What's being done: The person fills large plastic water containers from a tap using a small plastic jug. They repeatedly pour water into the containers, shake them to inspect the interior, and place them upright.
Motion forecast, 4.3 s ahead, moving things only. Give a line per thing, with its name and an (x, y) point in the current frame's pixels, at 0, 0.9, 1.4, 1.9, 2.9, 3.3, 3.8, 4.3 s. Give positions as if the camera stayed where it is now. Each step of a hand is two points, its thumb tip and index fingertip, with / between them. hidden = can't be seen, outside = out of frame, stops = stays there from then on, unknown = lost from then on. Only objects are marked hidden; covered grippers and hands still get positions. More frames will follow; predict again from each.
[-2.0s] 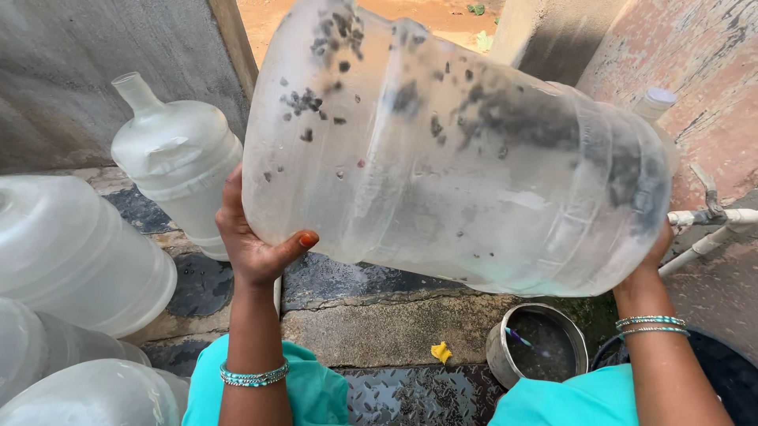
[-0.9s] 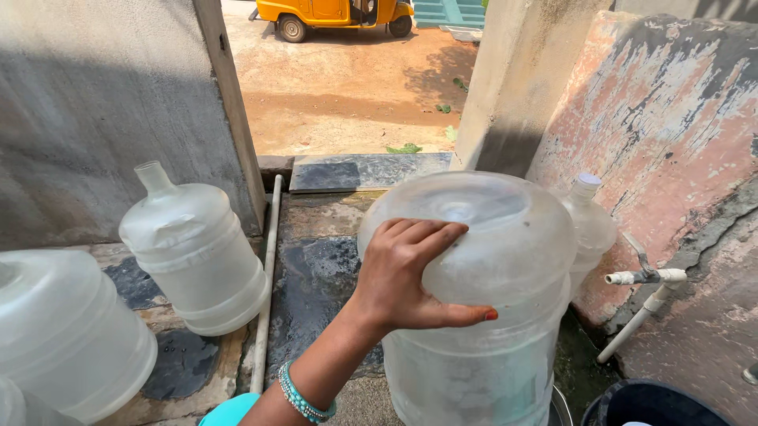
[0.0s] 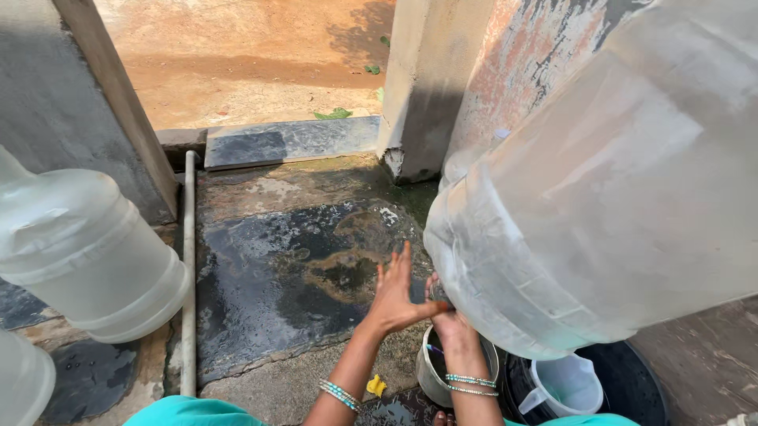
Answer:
large translucent water container: (604, 201) (446, 208) (538, 252) (469, 211) (472, 195) (429, 195) (304, 197) (340, 310)
left hand: (452, 303)/(407, 234) (469, 301)/(458, 280) (485, 331)/(474, 306) (455, 305)/(446, 285) (468, 307)/(461, 289) (464, 308)/(459, 289) (441, 262)/(440, 260) (322, 244)/(366, 241)
right hand: (476, 268)/(461, 252) (478, 292)/(472, 282) (508, 335)/(501, 322) (465, 340)/(456, 331) (468, 287)/(459, 277) (470, 310)/(461, 303) (486, 314)/(474, 310) (462, 317)/(470, 310)

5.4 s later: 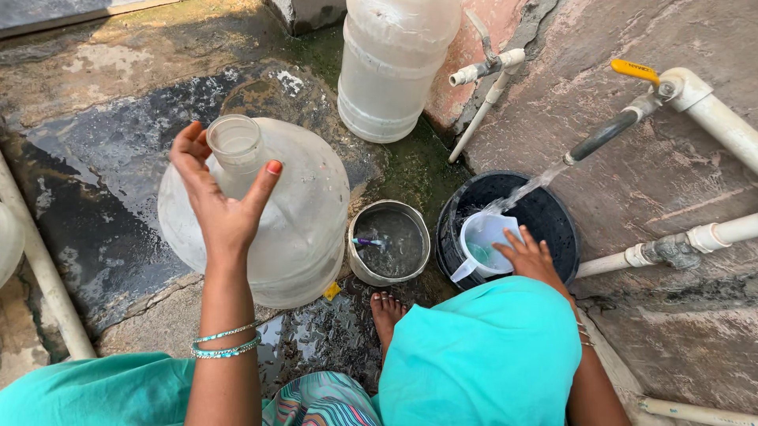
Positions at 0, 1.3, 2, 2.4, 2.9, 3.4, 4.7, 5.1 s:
large translucent water container: (261, 215) (262, 207) (276, 199) (277, 199) (274, 200) (278, 203) (249, 201) (271, 205)
small white plastic jug: (488, 243) (503, 215) (356, 137) (304, 90) (293, 73) (293, 62) (495, 253) (495, 253)
yellow tap lever: (636, 71) (636, 71) (636, 71) (636, 71) (636, 71) (636, 71) (633, 71) (636, 44)
left hand: (278, 164)/(196, 132) (273, 160)/(217, 125) (296, 141)/(243, 106) (292, 135)/(242, 108) (296, 143)/(256, 111) (297, 160)/(241, 125) (148, 200)/(179, 178) (171, 215)/(191, 200)
right hand: (493, 285)/(494, 243) (490, 237)/(502, 232) (401, 151)/(417, 125) (352, 108)/(359, 75) (340, 91)/(345, 59) (319, 106)/(319, 80) (566, 121)/(643, 78) (340, 166)/(351, 84)

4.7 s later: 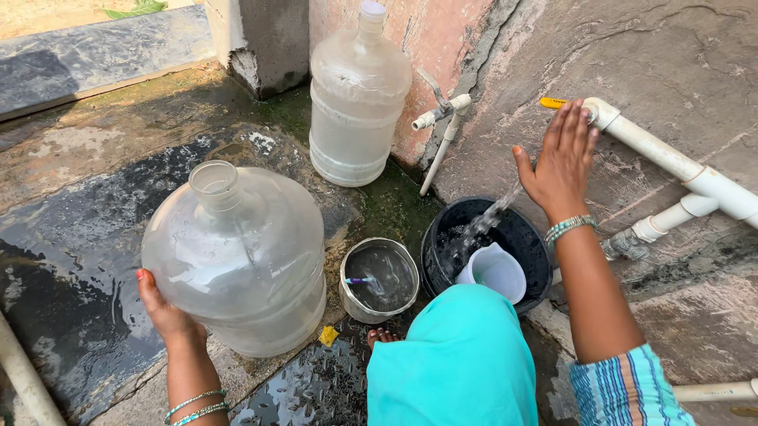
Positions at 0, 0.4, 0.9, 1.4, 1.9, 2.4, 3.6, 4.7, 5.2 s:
large translucent water container: (237, 258) (258, 260) (279, 242) (190, 159) (244, 110) (220, 227) (185, 104) (227, 205) (202, 96)
yellow tap lever: (559, 104) (556, 84) (556, 84) (556, 84) (556, 84) hidden hidden hidden hidden
left hand: (136, 271)/(164, 245) (157, 284)/(175, 267) (205, 346)/(240, 323) (123, 338)/(131, 297) (14, 196)/outside (43, 209)/(17, 229) outside (45, 215)/outside outside
right hand: (515, 148)/(569, 107) (327, 212)/(326, 139) (273, 126)/(278, 97) (213, 2)/outside (457, 50)/(429, 62) (373, 166)/(368, 193) (392, 116)/(369, 111) (383, 155)/(371, 175) (411, 117)/(393, 105)

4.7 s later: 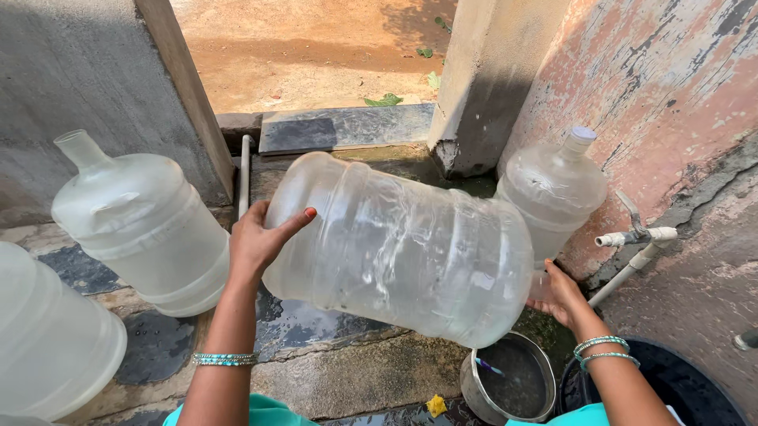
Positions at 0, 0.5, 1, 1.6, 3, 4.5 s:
large translucent water container: (399, 251) (424, 171) (400, 303) (411, 205) (491, 196) (532, 179)
left hand: (310, 217)/(281, 215) (260, 199)/(247, 161) (324, 245)/(280, 255) (312, 220)/(268, 175) (569, 186)/(529, 82) (509, 312)/(498, 289)
right hand: (547, 257)/(527, 273) (593, 232)/(575, 215) (522, 287)/(512, 308) (556, 248)/(535, 242) (452, 287)/(432, 276) (504, 301)/(490, 285)

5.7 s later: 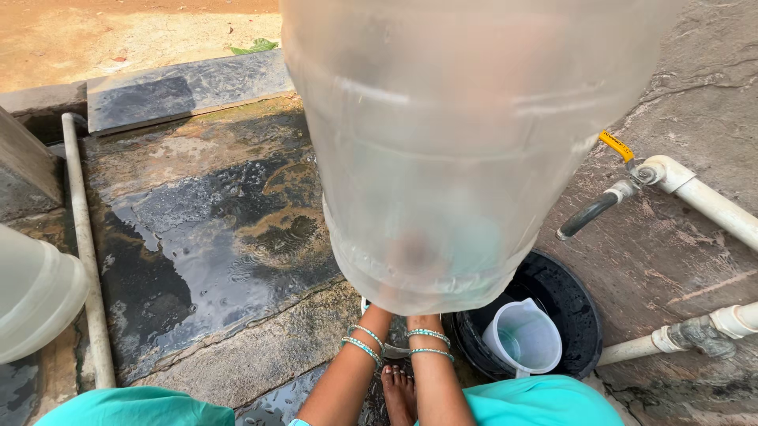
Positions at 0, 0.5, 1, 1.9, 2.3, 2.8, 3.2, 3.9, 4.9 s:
large translucent water container: (450, 142) (473, 154) (434, 116) (484, 94) (438, 97) (336, 116) (284, 213) (289, 270) (302, 264)
small white plastic jug: (522, 338) (522, 338) (522, 338) (522, 338) (522, 338) (522, 338) (538, 297) (523, 330) (338, 195)
left hand: (431, 265)/(424, 248) (437, 270)/(430, 253) (422, 253)/(416, 237) (437, 243)/(429, 225) (438, 244)/(428, 226) (406, 212)/(393, 197) (290, 184)/(319, 187) (258, 208)/(316, 198) (335, 222)/(279, 191)
right hand: (432, 241)/(416, 229) (437, 253)/(423, 243) (418, 256)/(406, 250) (423, 228)/(411, 220) (426, 238)/(411, 229) (460, 298)/(516, 292) (515, 297)/(522, 297) (513, 343)/(513, 331) (450, 193)/(458, 179)

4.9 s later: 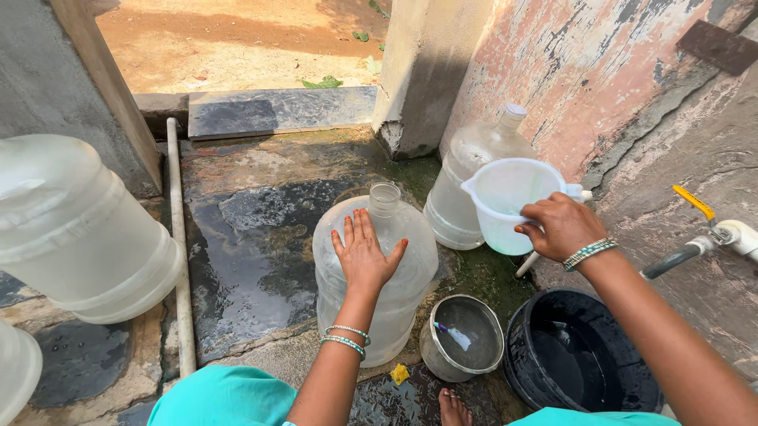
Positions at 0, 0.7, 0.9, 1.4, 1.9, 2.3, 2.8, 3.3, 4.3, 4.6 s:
large translucent water container: (374, 275) (374, 275) (374, 275) (374, 275) (374, 275) (374, 275) (372, 273) (377, 226) (402, 168) (332, 269)
small white plastic jug: (516, 204) (434, 158) (430, 160) (444, 146) (514, 250) (572, 349) stops
left hand: (405, 242)/(359, 208) (409, 244)/(365, 209) (409, 244)/(364, 210) (409, 247)/(362, 213) (370, 248)/(337, 228) (431, 289)/(424, 255) (320, 264)/(320, 264) (284, 292)/(296, 296) (294, 163)/(252, 145) (253, 213)/(207, 230)
right hand: (521, 231)/(529, 219) (460, 190)/(457, 186) (459, 191)/(451, 184) (459, 189)/(455, 179) (508, 263)/(507, 254) (526, 304)/(552, 331) (353, 217)/(381, 199) (402, 114)/(433, 86) (545, 179)/(510, 198) (460, 245)/(451, 271)

